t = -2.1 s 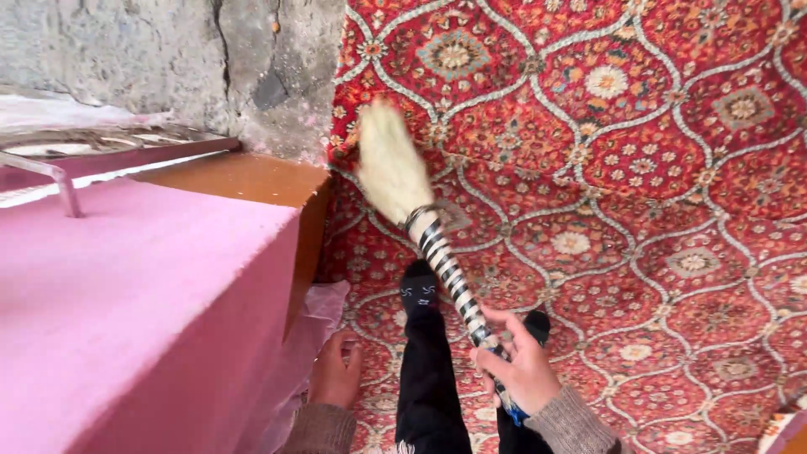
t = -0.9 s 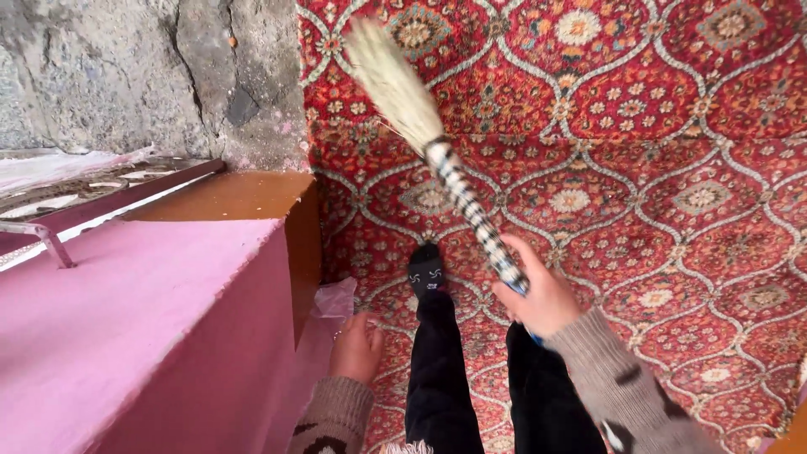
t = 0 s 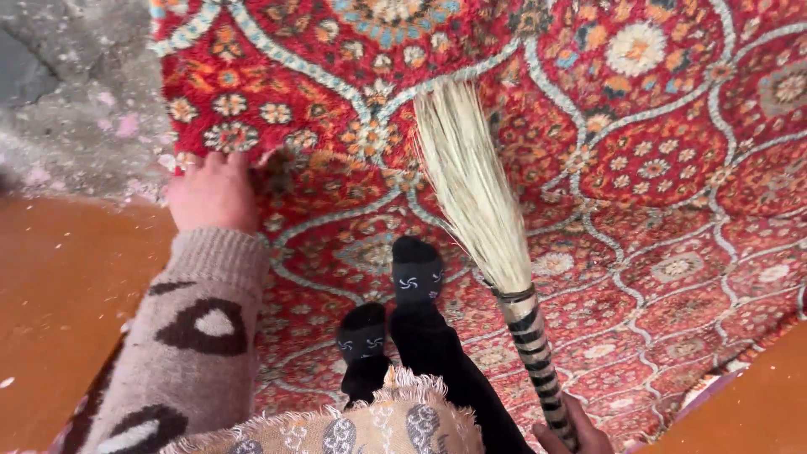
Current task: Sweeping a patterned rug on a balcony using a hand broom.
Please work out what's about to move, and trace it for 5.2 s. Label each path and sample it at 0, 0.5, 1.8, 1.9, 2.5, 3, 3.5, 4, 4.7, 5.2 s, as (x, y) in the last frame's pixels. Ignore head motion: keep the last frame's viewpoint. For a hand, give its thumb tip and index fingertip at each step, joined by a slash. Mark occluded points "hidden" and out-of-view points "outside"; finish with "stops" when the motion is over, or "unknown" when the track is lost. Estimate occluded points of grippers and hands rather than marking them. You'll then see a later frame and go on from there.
straw hand broom with striped handle: (511, 284) (325, 293) (453, 372) (484, 316) (592, 429) outside outside outside outside (799, 421)
red patterned rug: (555, 315) (608, 369) (672, 401) (722, 443) outside (469, 371) stops
left hand: (234, 197)/(231, 156) (292, 372)/(294, 379) (312, 434)/(320, 418) (264, 439)/(288, 419) (257, 375)/(232, 395) outside/(29, 448) outside outside outside outside
right hand: (536, 422)/(548, 395) outside/(310, 417) outside/(534, 388) outside/(563, 364) outside outside outside outside outside outside

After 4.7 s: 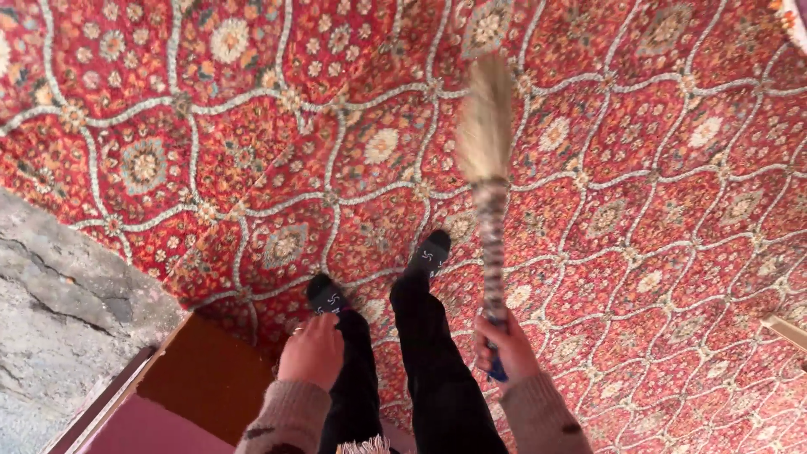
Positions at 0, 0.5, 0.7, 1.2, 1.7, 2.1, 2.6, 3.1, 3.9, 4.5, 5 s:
straw hand broom with striped handle: (489, 208) (377, 118) (442, 87) (530, 67) (695, 112) outside (555, 80) (688, 56) (779, 112) outside outside
left hand: (335, 329)/(336, 324) (384, 280)/(376, 277) (390, 230)/(384, 229) (443, 163)/(431, 168) (453, 87)/(441, 95) (455, 90)/(442, 97) (438, 41)/(430, 54) (449, 38)/(436, 48) (615, 61)/(596, 72) (611, 67)/(611, 78) outside
right hand: (472, 317)/(480, 310) (432, 237)/(427, 217) (503, 233)/(492, 214) (500, 165)/(509, 167) (637, 161)/(645, 171) (505, 12)/(497, 22) (515, 146)/(518, 147) (629, 146)/(626, 152) (752, 191)/(743, 199) outside outside

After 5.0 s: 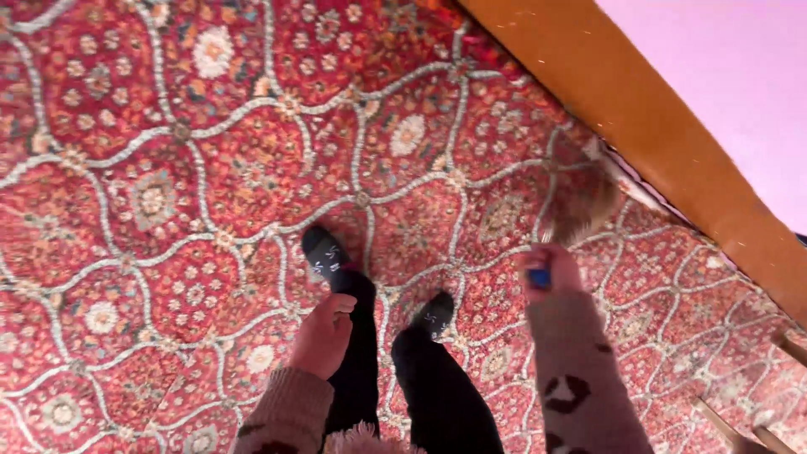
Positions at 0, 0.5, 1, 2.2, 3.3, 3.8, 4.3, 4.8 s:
straw hand broom with striped handle: (567, 221) (492, 181) (298, 89) hidden (10, 94) (79, 160) (127, 21) outside
left hand: (337, 320)/(351, 304) (274, 286)/(280, 271) (288, 309)/(293, 304) (207, 243)/(218, 240) (181, 306)/(189, 297) (188, 312)/(208, 308) (151, 266)/(173, 260) (109, 144)/(143, 145)
right hand: (529, 252)/(540, 253) (488, 334)/(505, 326) (341, 227)/(363, 221) unknown

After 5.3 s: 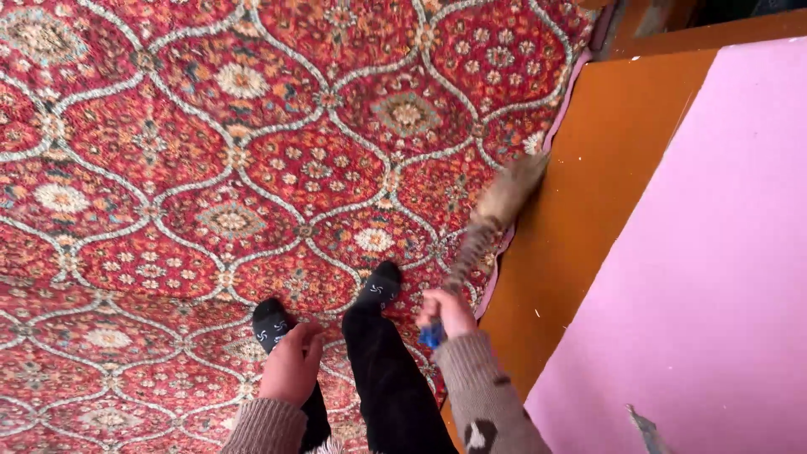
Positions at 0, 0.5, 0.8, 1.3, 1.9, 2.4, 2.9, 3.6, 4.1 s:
straw hand broom with striped handle: (482, 237) (521, 198) (306, 13) outside outside outside outside outside outside
left hand: (316, 337)/(325, 332) (331, 282)/(338, 271) (305, 235)/(320, 226) (249, 142)/(265, 149) outside outside (414, 40)/(407, 41) outside outside
right hand: (420, 298)/(429, 306) (445, 256)/(460, 262) (348, 171)/(358, 167) (374, 72)/(390, 73) (581, 85)/(587, 89) (539, 28)/(558, 36) outside outside outside

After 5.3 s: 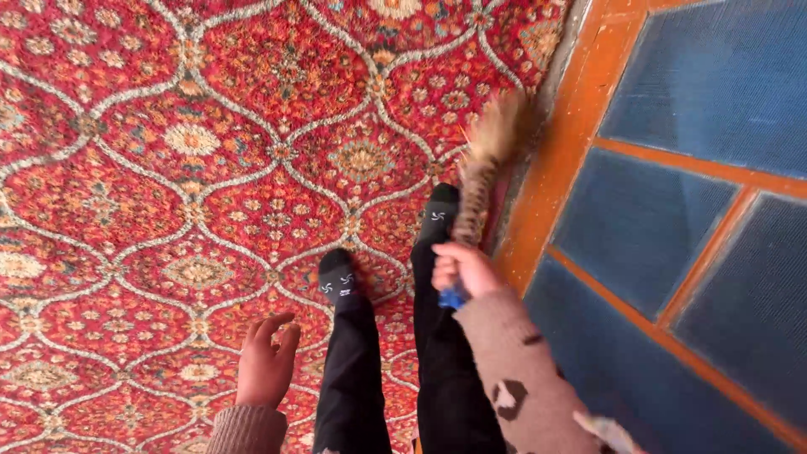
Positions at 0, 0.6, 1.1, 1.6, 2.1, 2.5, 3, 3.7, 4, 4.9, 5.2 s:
straw hand broom with striped handle: (479, 189) (541, 67) (543, 66) (384, 1) (301, 6) (520, 64) (417, 67) (475, 195) (322, 261) (271, 287) (471, 241)
left hand: (294, 324)/(294, 315) (392, 271)/(384, 263) (374, 279)/(361, 271) (375, 305)/(369, 300) (365, 270)/(360, 266) (358, 286)/(354, 280) (330, 322)/(329, 314) (264, 378)/(266, 368) (274, 389)/(274, 379) (282, 380)/(284, 373) (280, 368)/(283, 361)
right hand: (440, 256)/(458, 264) (554, 222)/(565, 215) (562, 200)/(571, 196) (465, 147)/(461, 132) (370, 134)/(373, 124) (477, 139)/(488, 135) (456, 196)/(474, 150) (469, 308)/(483, 284) (342, 366)/(345, 345) (344, 416)/(348, 395) (433, 307)/(445, 316)

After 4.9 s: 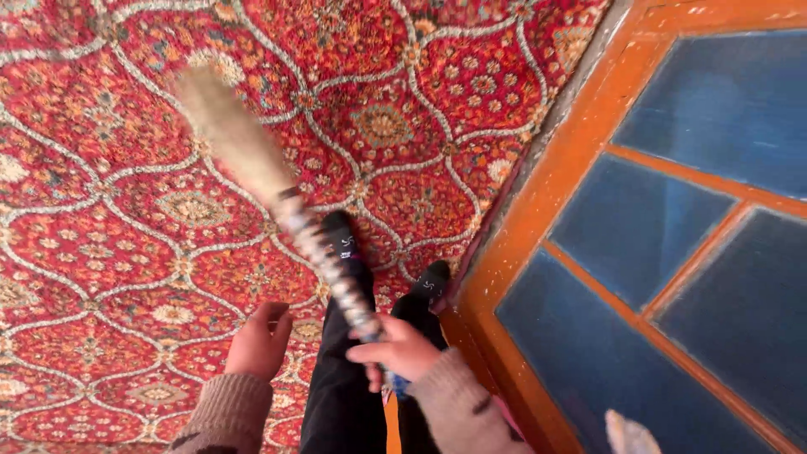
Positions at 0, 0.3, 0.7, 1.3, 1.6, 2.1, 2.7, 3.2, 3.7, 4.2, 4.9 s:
straw hand broom with striped handle: (296, 221) (493, 212) (386, 183) (389, 54) (565, 54) outside outside outside (278, 116) (344, 176) (344, 267)
left hand: (288, 317)/(287, 313) (286, 307)/(286, 302) (280, 303)/(281, 299) (378, 255)/(373, 252) (415, 213)/(408, 212) (364, 170)/(357, 167) (250, 131)/(257, 137) (345, 50)/(303, 81) (476, 149)/(472, 144) (563, 220)/(557, 217) (551, 241)/(547, 231)
right hand: (352, 355)/(355, 339) (445, 270)/(456, 280) (432, 312)/(441, 295) (452, 200)/(451, 193) (490, 140)/(501, 152) (488, 118)/(496, 116) outside outside (425, 44)/(390, 40) (403, 133)/(359, 118) (411, 232)/(367, 222)

